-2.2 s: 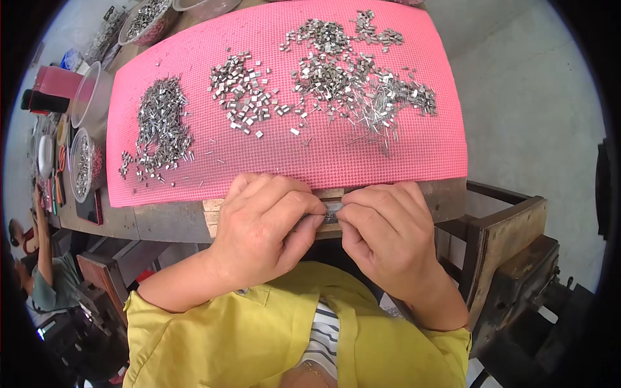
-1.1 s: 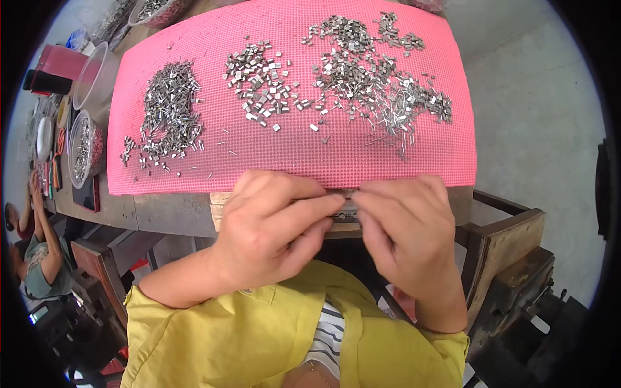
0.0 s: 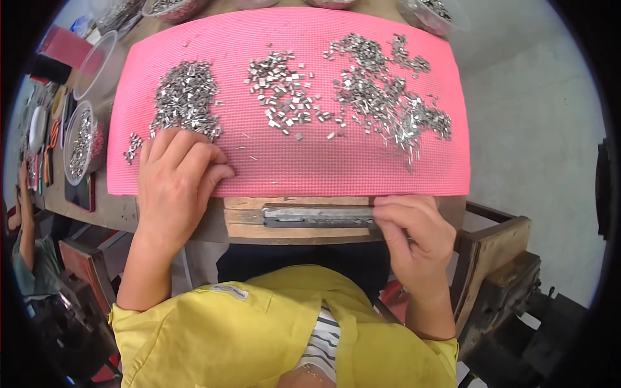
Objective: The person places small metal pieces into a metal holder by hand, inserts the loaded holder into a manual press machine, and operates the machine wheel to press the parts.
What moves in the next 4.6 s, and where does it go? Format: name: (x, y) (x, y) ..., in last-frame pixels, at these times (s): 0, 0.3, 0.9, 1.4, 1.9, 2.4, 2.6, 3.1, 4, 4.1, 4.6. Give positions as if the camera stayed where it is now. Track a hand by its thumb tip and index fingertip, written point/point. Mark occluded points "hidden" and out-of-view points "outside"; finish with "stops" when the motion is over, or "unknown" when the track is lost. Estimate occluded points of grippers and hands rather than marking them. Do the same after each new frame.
left hand: (223, 166)/(214, 160) (238, 184)/(233, 173) (277, 212)/(282, 205) (301, 223)/(308, 218) (289, 222)/(298, 204) (197, 174)/(191, 166) (201, 176)/(195, 171) (218, 189)/(214, 181) (241, 194)/(239, 185) (269, 208)/(270, 197) (310, 227)/(318, 219)
right hand: (382, 217)/(380, 208) (374, 227)/(374, 220) (369, 230)/(370, 219) (364, 233)/(363, 211) (377, 232)/(369, 208) (238, 176)/(212, 151) (250, 182)/(227, 154) (298, 177)/(282, 163) (343, 204)/(340, 194) (347, 219)/(347, 209) (345, 229)/(348, 219)

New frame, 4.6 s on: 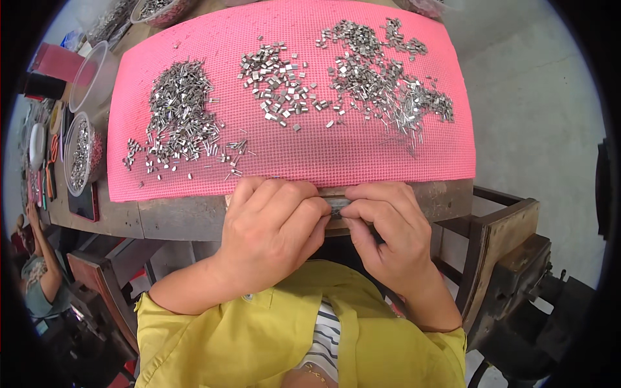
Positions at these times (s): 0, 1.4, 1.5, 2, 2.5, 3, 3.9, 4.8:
left hand: (313, 218)/(320, 209) (231, 193)/(236, 184) (236, 198)/(244, 187) (227, 188)/(227, 182) (315, 214)/(319, 207) (324, 215)/(327, 206) (197, 160)/(194, 148) (252, 170)/(262, 163)
right hand: (350, 218)/(351, 208) (253, 171)/(251, 168) (265, 174)/(260, 170) (364, 206)/(359, 193) (361, 218)/(360, 201) (366, 221)/(361, 192) (394, 145)/(402, 154) (378, 212)/(383, 207)

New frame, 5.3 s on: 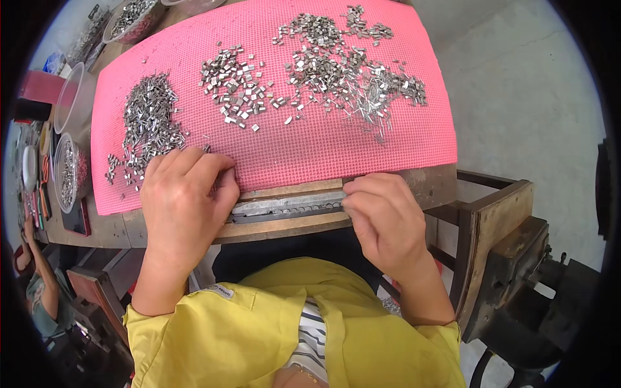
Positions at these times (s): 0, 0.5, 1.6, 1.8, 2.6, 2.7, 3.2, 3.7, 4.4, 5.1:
left hand: (224, 173)/(222, 166) (302, 213)/(307, 204) (351, 199)/(346, 187) (369, 173)/(362, 168) (322, 135)/(332, 122) (328, 128)/(335, 117) (331, 129)/(335, 121) (302, 155)/(309, 144) (316, 209)/(316, 197) (315, 209)/(318, 201)
right hand: (350, 210)/(352, 199) (354, 211)/(351, 182) (386, 134)/(383, 125) (394, 113)/(399, 112) (416, 167)/(422, 160) (419, 167)/(421, 159) (416, 174)/(408, 163) (353, 215)/(348, 201) (338, 218)/(335, 197) (367, 211)/(369, 185)

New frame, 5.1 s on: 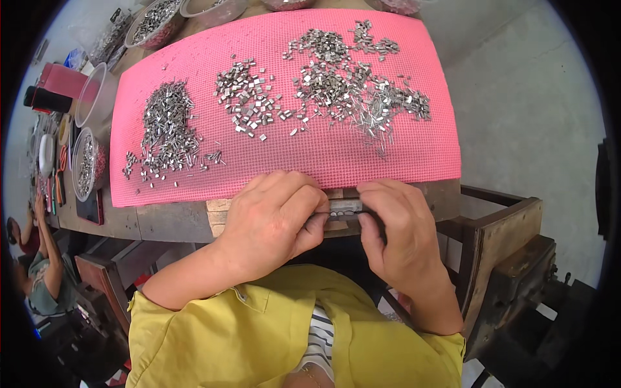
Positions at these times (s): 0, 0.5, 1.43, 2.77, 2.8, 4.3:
long grooved metal holder: (335, 209) (335, 209) (335, 209) (335, 209) (335, 209) (279, 220)
left hand: (313, 215)/(315, 207) (305, 214)/(313, 207) (311, 215)/(313, 208) (307, 240)/(321, 186) (275, 255)/(299, 158) (269, 234)/(238, 176)
right hand: (362, 220)/(361, 194) (376, 217)/(385, 191) (371, 220)/(385, 194) (353, 233)/(357, 230) (356, 233)/(359, 231) (333, 222)/(329, 208)

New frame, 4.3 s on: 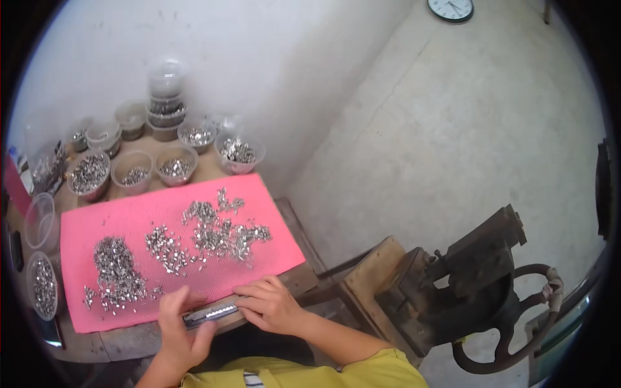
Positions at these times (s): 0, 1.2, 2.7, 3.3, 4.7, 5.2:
long grooved metal holder: (212, 314) (354, 338) (399, 286) (405, 284) (410, 273) (416, 272)
left hand: (209, 325)/(183, 287) (342, 343)/(365, 322) (376, 305)/(389, 297) (384, 297)/(396, 289) (397, 282)/(397, 264) (404, 292)/(400, 263)
right hand: (244, 311)/(237, 302) (368, 347)/(342, 343) (542, 306)/(540, 305) (516, 338)/(519, 333) unknown

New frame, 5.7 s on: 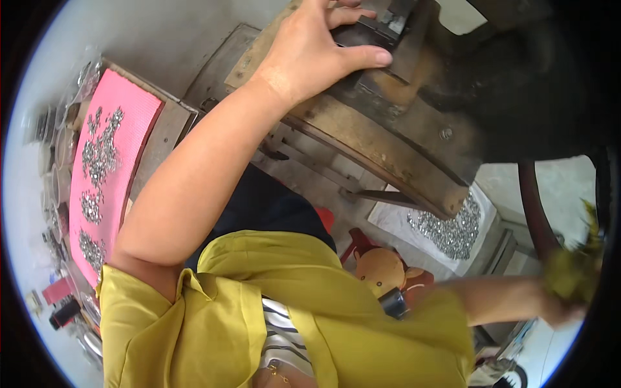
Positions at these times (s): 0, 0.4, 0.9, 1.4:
long grooved metal holder: (392, 19) (384, 25) (341, 32) (322, 25)
left hand: (395, 53)/(352, 3) (379, 59)/(340, 6) (349, 61)/outside (313, 43)/(276, 4)

